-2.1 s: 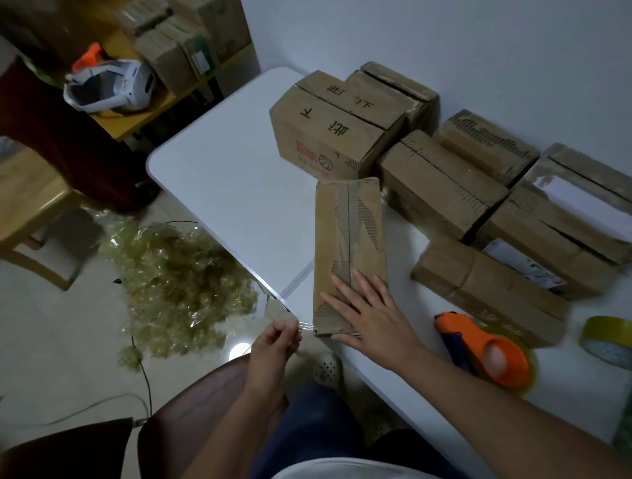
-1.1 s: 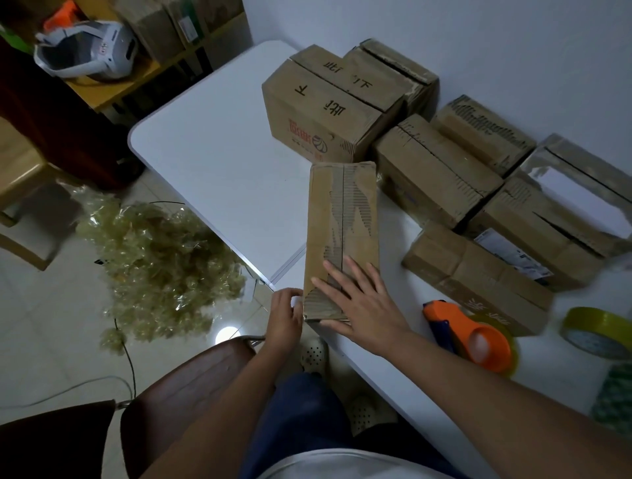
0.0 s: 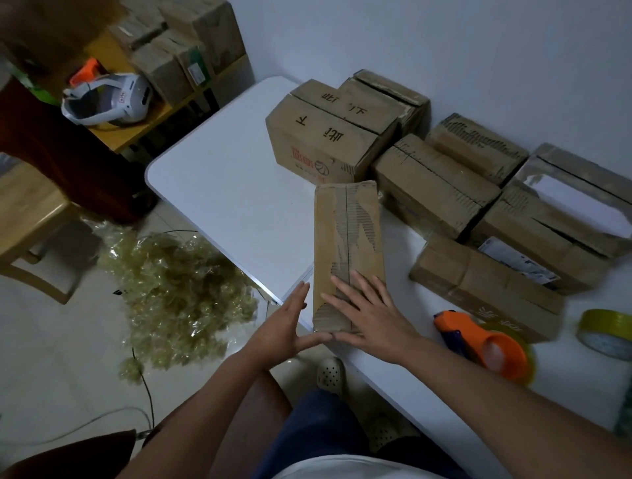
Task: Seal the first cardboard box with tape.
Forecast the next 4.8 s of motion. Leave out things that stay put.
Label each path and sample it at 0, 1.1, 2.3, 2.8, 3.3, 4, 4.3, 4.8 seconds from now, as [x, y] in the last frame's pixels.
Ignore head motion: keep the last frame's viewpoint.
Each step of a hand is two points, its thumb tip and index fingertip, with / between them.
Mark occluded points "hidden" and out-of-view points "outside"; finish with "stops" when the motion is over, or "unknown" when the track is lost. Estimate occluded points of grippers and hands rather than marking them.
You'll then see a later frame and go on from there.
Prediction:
long narrow cardboard box: [348, 256] [308, 246] [330, 241] [339, 262] [365, 247] [358, 248] stops
orange and blue tape dispenser: [482, 347] hidden [498, 346] [489, 346] [481, 349] [506, 367] [501, 368] [487, 356]
left hand: [329, 336]/[309, 279] [318, 287]/[313, 243] [352, 288]/[346, 249] [344, 348]/[364, 307] [370, 323]/[395, 288] [446, 297]/[457, 315] [438, 313]/[452, 322] [398, 297]/[405, 308]
right hand: [332, 332]/[324, 290] [375, 237]/[387, 221] [441, 317]/[455, 317] [458, 358]/[472, 354] [480, 355]/[481, 351] [498, 344]/[497, 351] [491, 344]/[490, 350] [463, 329]/[467, 327]

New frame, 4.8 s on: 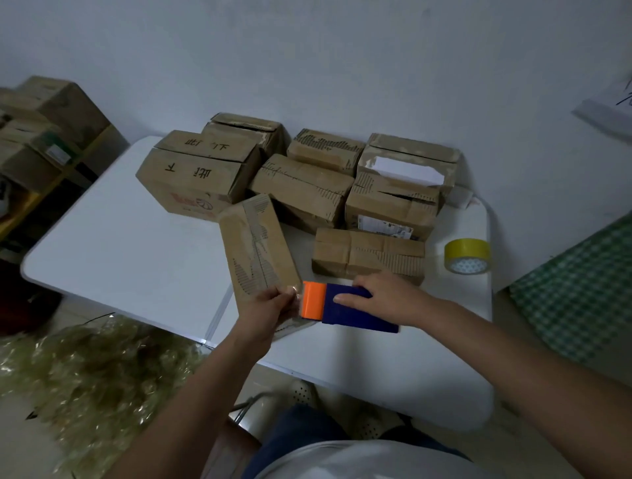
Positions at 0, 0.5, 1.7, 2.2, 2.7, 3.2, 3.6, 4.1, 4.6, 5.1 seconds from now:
orange and blue tape dispenser: [349, 306] [371, 304] [364, 288] [349, 297] [339, 307] [339, 308] [350, 308] [361, 304] [371, 305] [350, 311]
left hand: [289, 291]/[296, 297] [242, 302]/[249, 312] [221, 335]/[220, 342] [233, 322]/[210, 331] [219, 323]/[204, 331] [179, 342]/[176, 339] [290, 306]/[298, 282] [290, 310]/[296, 288] [293, 301]/[295, 295] [297, 304]/[296, 301]
right hand: [335, 294]/[347, 292] [343, 290]/[371, 296] [338, 281]/[374, 274] [324, 289]/[359, 288] [318, 298]/[346, 297] [317, 298]/[348, 301] [327, 296]/[356, 299] [344, 295]/[368, 295] [353, 296]/[375, 293] [330, 300]/[352, 294]

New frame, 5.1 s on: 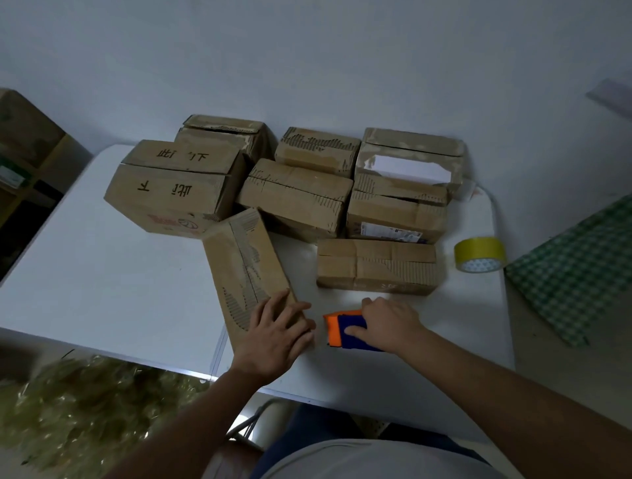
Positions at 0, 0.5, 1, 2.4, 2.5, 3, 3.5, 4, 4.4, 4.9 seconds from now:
orange and blue tape dispenser: [365, 330] [389, 314] [390, 320] stops
left hand: [309, 333]/[307, 327] [307, 332]/[305, 324] [301, 325]/[301, 311] [298, 360]/[294, 310] [297, 361]/[294, 310] [298, 360]/[294, 309] [297, 365]/[294, 312] [299, 363]/[296, 310] [256, 311]/[248, 287] [210, 379]/[235, 379]
right hand: [343, 323]/[365, 312] [373, 316]/[379, 303] [330, 326]/[330, 332] [319, 314]/[321, 325] [313, 314]/[314, 324] [312, 314]/[309, 307] [299, 334]/[299, 309] [310, 351]/[311, 317] [301, 355]/[297, 301] [265, 366]/[248, 327]

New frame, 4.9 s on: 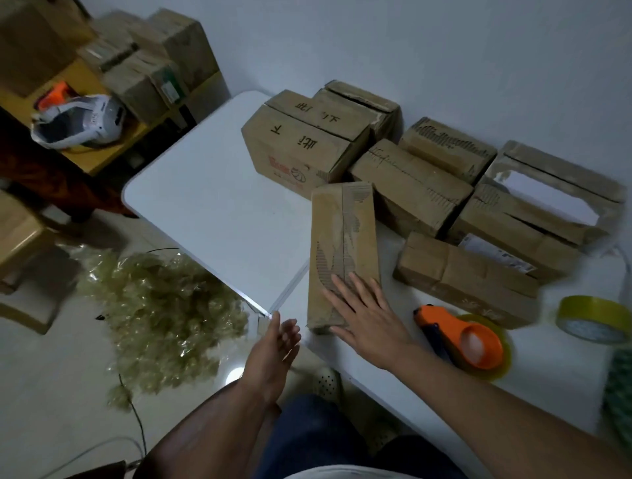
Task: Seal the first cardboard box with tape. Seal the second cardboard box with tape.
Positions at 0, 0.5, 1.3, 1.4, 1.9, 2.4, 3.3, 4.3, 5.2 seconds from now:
long narrow cardboard box: [344, 256] [344, 256] [344, 256] [344, 256] [344, 256] [344, 256] [323, 268] [263, 249] [208, 146]
left hand: [279, 313]/[297, 324] [291, 317]/[296, 325] [294, 312]/[296, 314] [282, 315]/[293, 322] [320, 331]/[314, 302] [325, 335]/[315, 288] [361, 278]/[336, 240] [316, 264]/[319, 232] [213, 184]/[230, 153]
right hand: [331, 324]/[328, 283] [331, 325]/[327, 285] [332, 325]/[328, 284] [332, 324]/[328, 283] [332, 326]/[328, 285] [332, 330]/[329, 287] [364, 303]/[366, 277] [380, 288]/[380, 276] [307, 212]/[313, 211]

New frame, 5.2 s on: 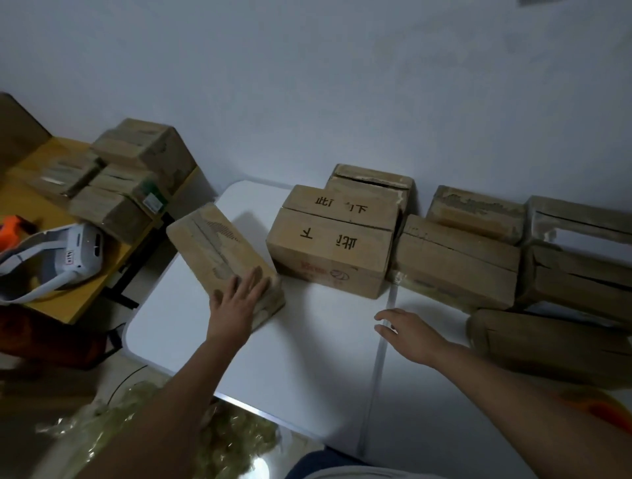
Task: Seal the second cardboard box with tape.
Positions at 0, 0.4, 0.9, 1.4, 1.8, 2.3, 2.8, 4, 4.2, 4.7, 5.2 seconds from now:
long narrow cardboard box: [225, 265] [229, 225] stops
cardboard box with black Chinese characters: [332, 239] [332, 239] [335, 238] [334, 301] [338, 329] [345, 335] [348, 336] [351, 332] [350, 331] stops
orange and blue tape dispenser: [595, 407] [595, 407] [595, 407] [595, 407] [595, 407] [581, 421] [508, 398] [391, 300] [370, 307] [367, 309] [362, 306]
left hand: [248, 312]/[263, 272] [221, 274]/[242, 248] [286, 229]/[276, 216] [275, 289]/[265, 289] [311, 326]/[302, 301] [320, 336]/[313, 312] [320, 336]/[311, 311] [327, 316]/[326, 293] [325, 315]/[328, 293] [331, 264]/[338, 281] [321, 268]/[331, 276]
right hand: [376, 324]/[374, 316] [382, 294]/[383, 288] [379, 262]/[384, 260] [403, 312]/[402, 323] [440, 367]/[436, 375] [554, 434]/[581, 431] [516, 411]/[518, 405] [399, 269]/[408, 300] [369, 281]/[383, 303] [370, 288]/[381, 300] [358, 283]/[375, 298]

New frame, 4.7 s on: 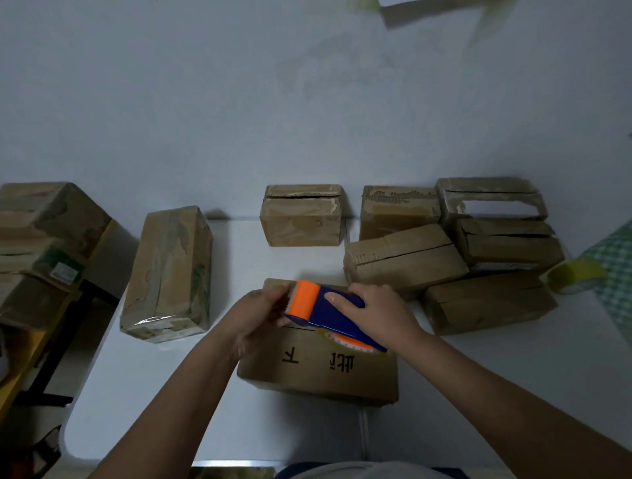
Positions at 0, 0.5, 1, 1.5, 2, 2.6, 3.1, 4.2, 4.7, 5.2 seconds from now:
cardboard box with black Chinese characters: [320, 341] [320, 341] [320, 341] [320, 341] [320, 341] [325, 342] [332, 342] [299, 322] [303, 324] [312, 326]
orange and blue tape dispenser: [335, 316] [330, 314] [355, 320] [352, 320] [351, 322] [360, 325] [423, 344] [418, 350] [414, 357] [434, 360]
left hand: [288, 283]/[300, 298] [280, 290]/[292, 295] [226, 306]/[227, 308] [258, 326]/[265, 330] [243, 307]/[261, 316] [274, 302]/[270, 312] [280, 305]/[263, 282] [297, 303]/[285, 273] [339, 327]/[322, 295] [344, 321]/[329, 292]
right hand: [333, 295]/[345, 303] [320, 294]/[339, 303] [338, 295]/[359, 301] [337, 299]/[359, 302] [336, 299]/[357, 300] [339, 304]/[373, 315] [402, 322]/[427, 338] [404, 330]/[430, 348] [403, 337]/[420, 353] [420, 340]/[442, 357]

